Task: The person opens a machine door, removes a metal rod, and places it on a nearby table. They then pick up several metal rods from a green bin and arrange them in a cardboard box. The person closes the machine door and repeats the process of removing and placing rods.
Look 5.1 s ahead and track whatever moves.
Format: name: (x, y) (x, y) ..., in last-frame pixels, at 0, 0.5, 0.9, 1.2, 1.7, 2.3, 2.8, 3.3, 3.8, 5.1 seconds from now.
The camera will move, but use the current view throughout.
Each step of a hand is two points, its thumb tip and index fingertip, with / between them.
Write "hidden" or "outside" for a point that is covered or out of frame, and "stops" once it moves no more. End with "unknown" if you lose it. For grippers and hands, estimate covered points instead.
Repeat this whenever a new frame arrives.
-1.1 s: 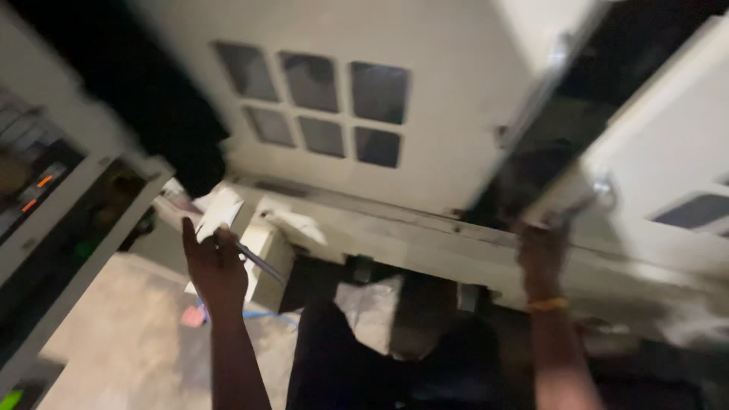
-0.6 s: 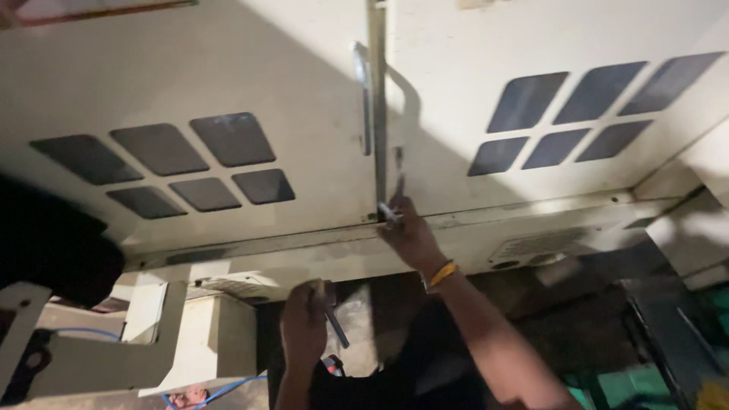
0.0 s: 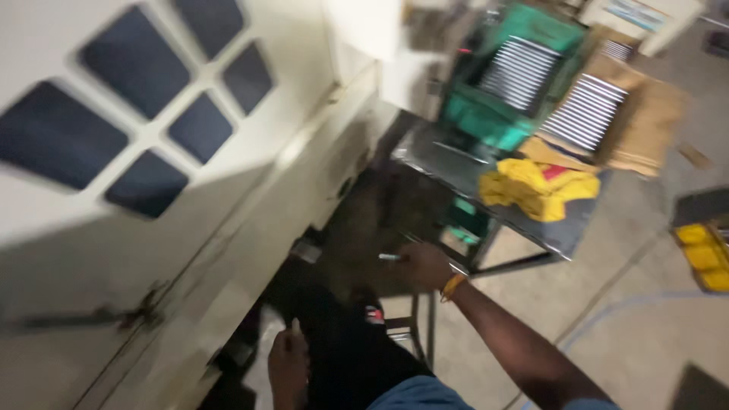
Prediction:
steel rod: (296, 334) (353, 351) (350, 352) (352, 346) (356, 347) (394, 294) (393, 312) (398, 315) (380, 310) (382, 314)
steel rod: (396, 259) (449, 154) (465, 161) (433, 153) (416, 165) (425, 242) (411, 283) (409, 291) (439, 224) (404, 276)
steel rod: hidden hidden (470, 160) (470, 160) (470, 160) (470, 160) (470, 160) (470, 160) (470, 160) (390, 287)
small dark metal gauge block: hidden (448, 144) (448, 144) (448, 144) (448, 144) (394, 254) (389, 282) (393, 295) (380, 287) (382, 295)
left hand: (300, 328)/(304, 343) (358, 316)/(360, 317) (338, 318)/(345, 322) (345, 317)/(354, 310) (347, 317)/(353, 318) (392, 267)/(393, 268) (379, 272)/(392, 278) (385, 277)/(397, 282) (369, 272)/(378, 275) (371, 274)/(382, 283)
right hand: (393, 266)/(401, 262) (454, 169)/(460, 160) (470, 172)/(468, 160) (429, 157)/(440, 159) (410, 183)/(429, 151) (408, 254)/(408, 258) (417, 288)/(420, 279) (418, 292)/(419, 291) (424, 234)/(435, 240) (404, 287)/(408, 284)

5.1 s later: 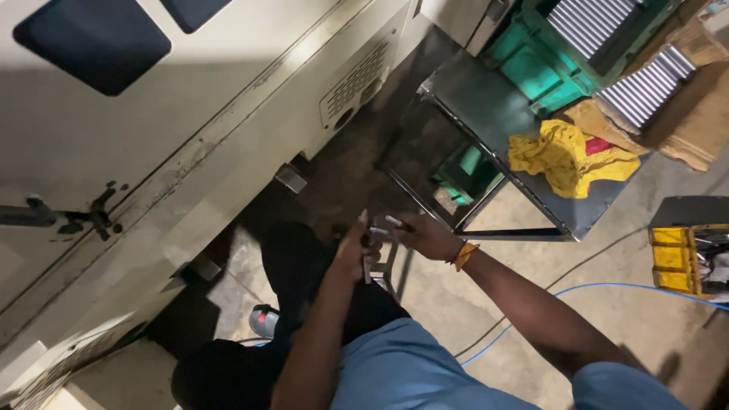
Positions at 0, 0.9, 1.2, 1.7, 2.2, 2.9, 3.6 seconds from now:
steel rod: (366, 257) (312, 266) hidden hidden hidden hidden (440, 174)
steel rod: (399, 224) outside outside outside outside outside outside
steel rod: (386, 233) outside outside outside outside outside outside
small dark metal gauge block: (371, 239) (314, 252) hidden hidden hidden hidden (473, 127)
left hand: (362, 215)/(371, 227) (299, 238)/(306, 249) (299, 232)/(315, 239) (291, 241)/(307, 240) (290, 240)/(305, 236) (304, 220)/(316, 214) (453, 149)/(455, 150)
right hand: (396, 236)/(400, 233) outside outside outside (589, 1)/outside outside (572, 203)/(583, 199)

